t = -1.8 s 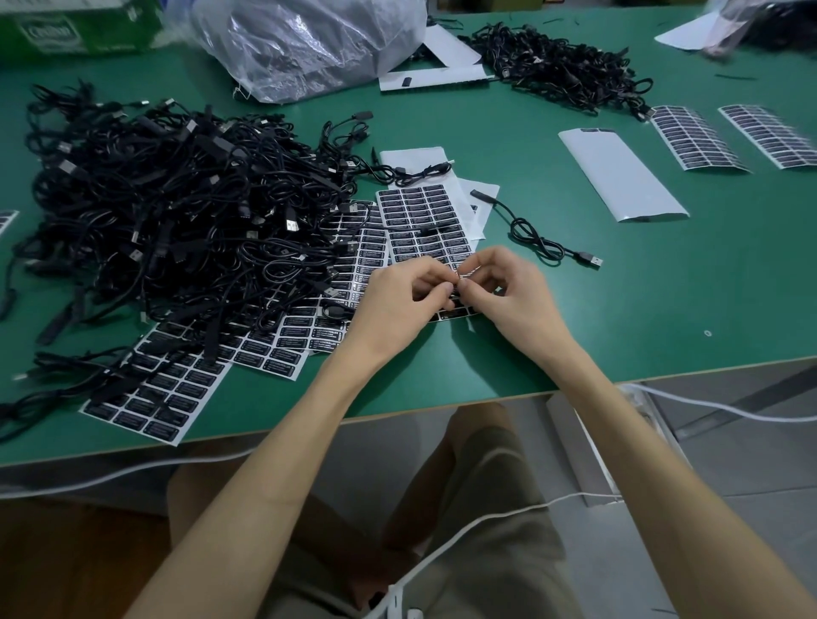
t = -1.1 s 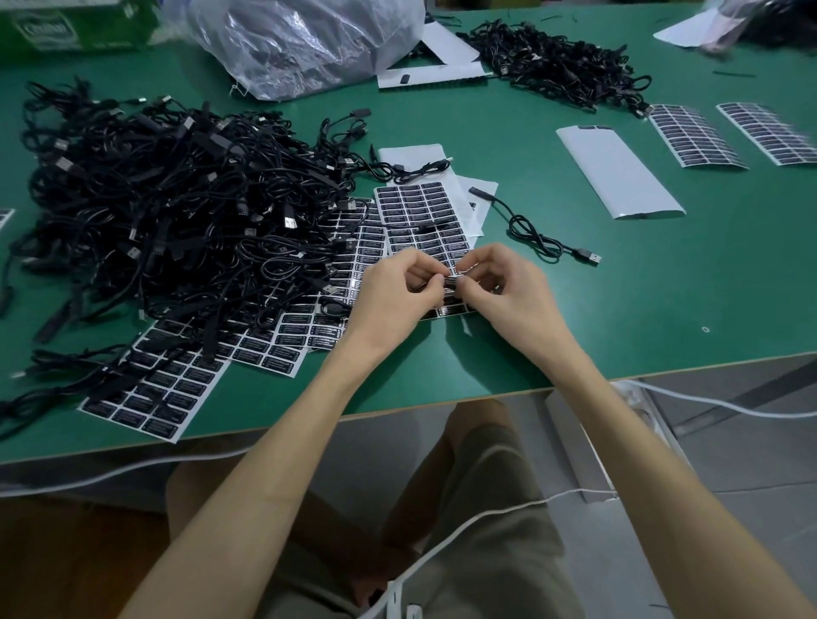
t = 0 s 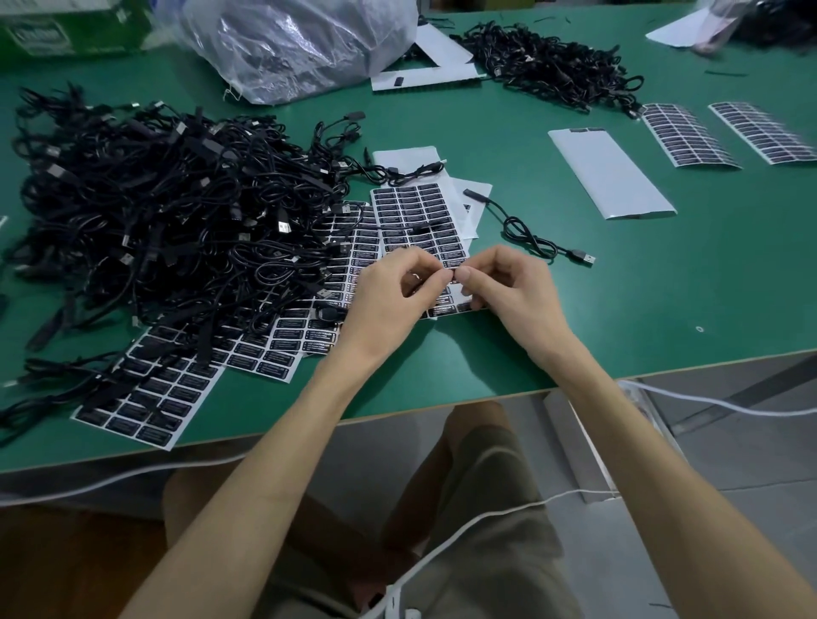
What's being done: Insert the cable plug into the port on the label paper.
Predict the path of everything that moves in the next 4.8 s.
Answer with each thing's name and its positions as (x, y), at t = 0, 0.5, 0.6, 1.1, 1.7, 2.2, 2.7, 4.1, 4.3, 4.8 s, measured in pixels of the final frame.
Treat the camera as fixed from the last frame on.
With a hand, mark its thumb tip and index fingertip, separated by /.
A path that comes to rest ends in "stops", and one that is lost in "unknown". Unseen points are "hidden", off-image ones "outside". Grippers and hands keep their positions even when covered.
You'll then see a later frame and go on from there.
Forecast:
black USB cable: (452, 274) (424, 240) (414, 239) (446, 286) (480, 244) (484, 204) (527, 230) stops
black USB cable: hidden hidden hidden hidden hidden hidden hidden (393, 295) (393, 328) (395, 342)
left hand: (446, 273)/(444, 277) (410, 239)/(414, 255) (407, 240)/(414, 255) (424, 267)/(442, 254) (433, 287)/(434, 273) (434, 287)/(434, 272) (426, 287)/(420, 284) (319, 231)/(368, 238) (352, 233)/(386, 244) (391, 248)/(411, 260)
right hand: (459, 272)/(463, 279) (456, 269)/(454, 257) (436, 290)/(437, 265) (461, 272)/(463, 269) (469, 242)/(461, 217) (481, 223)/(481, 202) (339, 250)/(336, 221) (422, 312)/(422, 313) (438, 286)/(439, 291) (439, 273)/(451, 249)

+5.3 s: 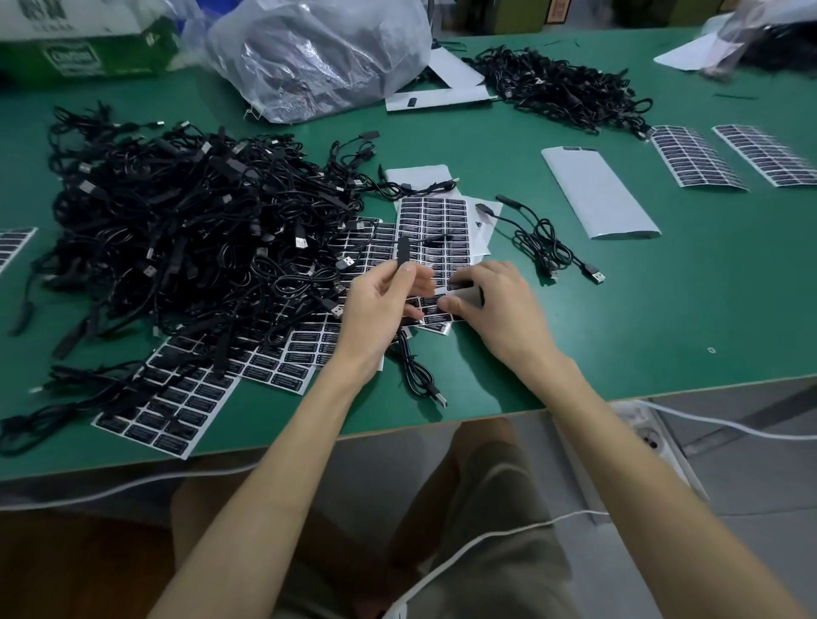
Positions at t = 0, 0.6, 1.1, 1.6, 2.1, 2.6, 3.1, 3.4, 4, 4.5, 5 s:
black USB cable: (407, 357) (410, 361) (410, 363) (411, 365) (412, 363) (413, 368) (413, 367) (414, 368) (413, 369) stops
left hand: (406, 267)/(427, 275) (414, 272)/(434, 280) (422, 274)/(441, 284) (428, 276)/(445, 286) (423, 283)/(433, 237) (455, 297)/(445, 288) (428, 287)/(441, 286) (420, 283)/(441, 271) (428, 291)/(439, 253) (430, 294)/(449, 269) (447, 299)/(459, 284)
right hand: (441, 299)/(456, 280) (449, 294)/(452, 285) (454, 296)/(454, 287) (472, 278)/(464, 280) (485, 277)/(474, 270) (477, 289)/(450, 277) (459, 288)/(456, 288) (459, 288)/(457, 288) (461, 280)/(465, 282) (464, 278)/(461, 279) (461, 282)/(470, 269)

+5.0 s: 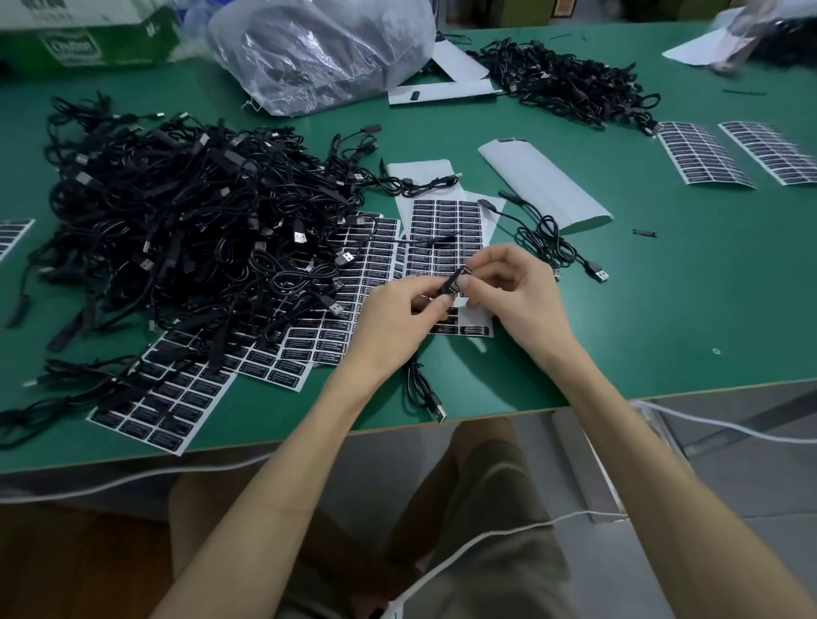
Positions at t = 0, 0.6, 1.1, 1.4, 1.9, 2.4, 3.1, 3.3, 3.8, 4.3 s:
small black label sticker: (460, 274) (455, 278) (451, 284) stops
left hand: (447, 296)/(459, 282) (447, 296)/(458, 287) (446, 298)/(458, 279) (445, 297)/(454, 276) (444, 300)/(451, 273) (444, 300)/(455, 274) (447, 299)/(447, 282) stops
right hand: (461, 279)/(471, 266) (465, 279)/(468, 277) (459, 285)/(464, 283) stops

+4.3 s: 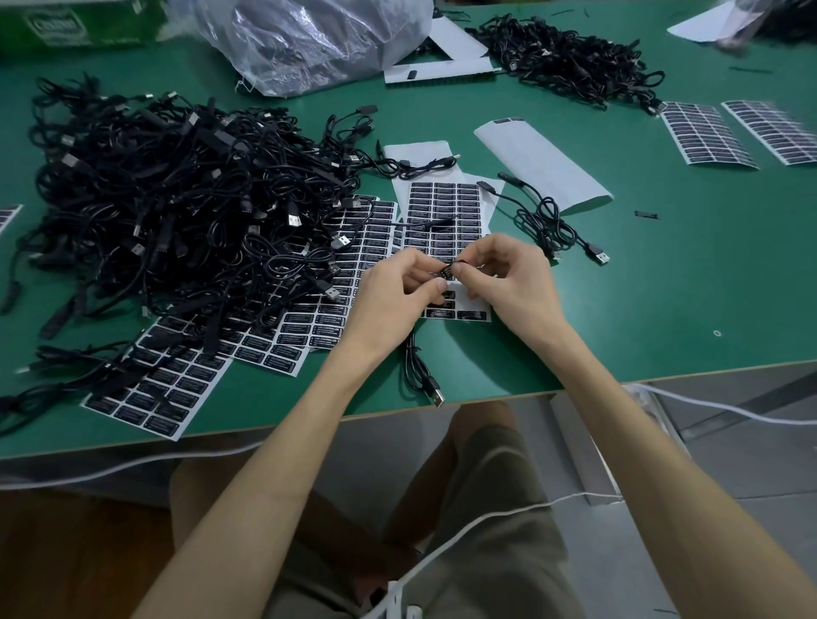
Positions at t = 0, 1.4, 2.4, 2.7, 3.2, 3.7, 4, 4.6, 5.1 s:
black USB cable: (414, 359) (412, 358) (410, 364) (404, 364) (404, 360) (399, 349) (423, 287) (479, 222) (549, 268)
small black label sticker: (447, 271) (447, 272) (444, 269) (443, 268) (447, 272) (464, 260) hidden hidden hidden
left hand: (441, 283)/(441, 269) (442, 283)/(441, 272) (438, 279)/(438, 273) (428, 276)/(429, 273) (436, 278)/(435, 275) (452, 272)/(451, 272) (425, 248)/(426, 259) (393, 251)/(410, 227) (378, 233)/(372, 225)
right hand: (457, 269)/(462, 267) (458, 269)/(462, 267) (449, 273)/(459, 274) (472, 253)/(475, 252) (454, 266)/(457, 274) (477, 237)/(477, 250) (435, 271)/(439, 286) (491, 222)/(493, 239) (450, 232)/(441, 243)

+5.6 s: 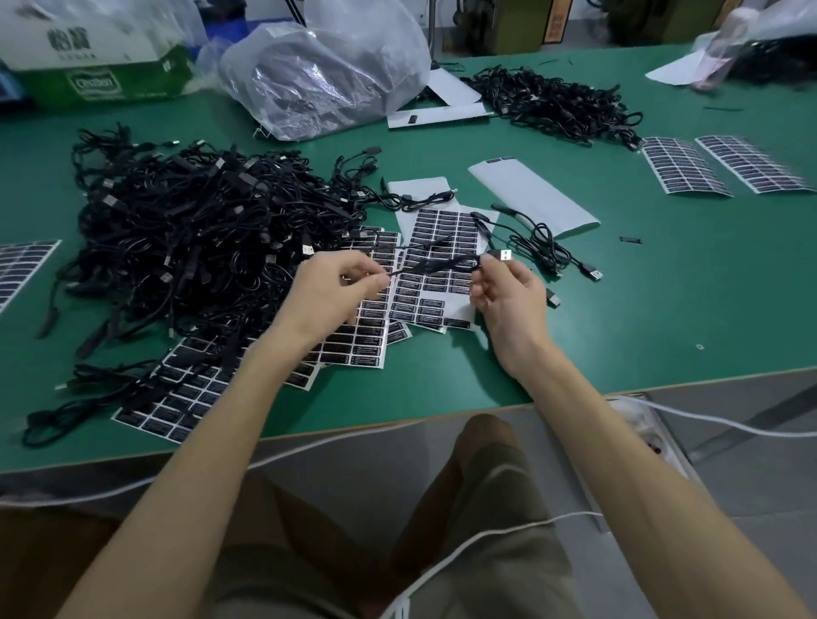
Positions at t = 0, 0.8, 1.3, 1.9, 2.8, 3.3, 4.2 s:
black USB cable: (431, 267) (383, 328) (399, 342) (379, 373) (381, 381) stops
left hand: (384, 277)/(385, 277) (392, 249)/(390, 263) (406, 269)/(411, 296) (414, 276)/(421, 301) (416, 271)/(417, 290) (424, 280)/(427, 282) (425, 279)/(434, 270)
right hand: (480, 261)/(482, 270) (400, 314)/(412, 326) (398, 322)/(411, 324) (478, 254)/(466, 273) (442, 295)/(453, 288) (439, 290)/(445, 293) (477, 273)/(472, 260)

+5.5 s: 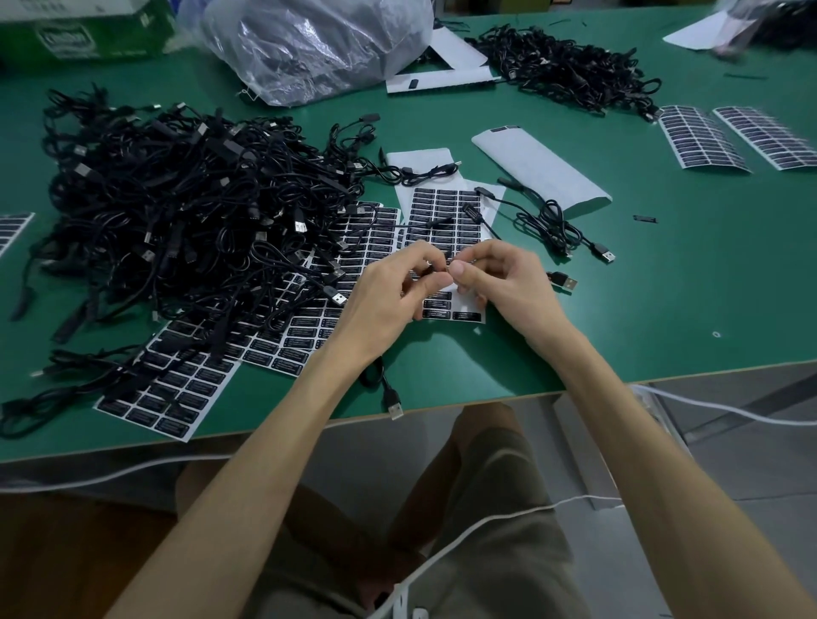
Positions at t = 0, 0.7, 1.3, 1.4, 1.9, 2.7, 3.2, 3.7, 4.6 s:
left hand: (449, 272)/(445, 271) (439, 268)/(437, 273) (424, 263)/(428, 271) (424, 265)/(429, 270) (432, 270)/(432, 265) (421, 281)/(438, 265) (423, 281)/(444, 267) (426, 279)/(443, 266) (426, 279)/(437, 271)
right hand: (450, 264)/(454, 266) (467, 251)/(459, 268) (454, 273)/(455, 270) (454, 274)/(455, 268) (468, 260)/(466, 258) (461, 274)/(453, 271) stops

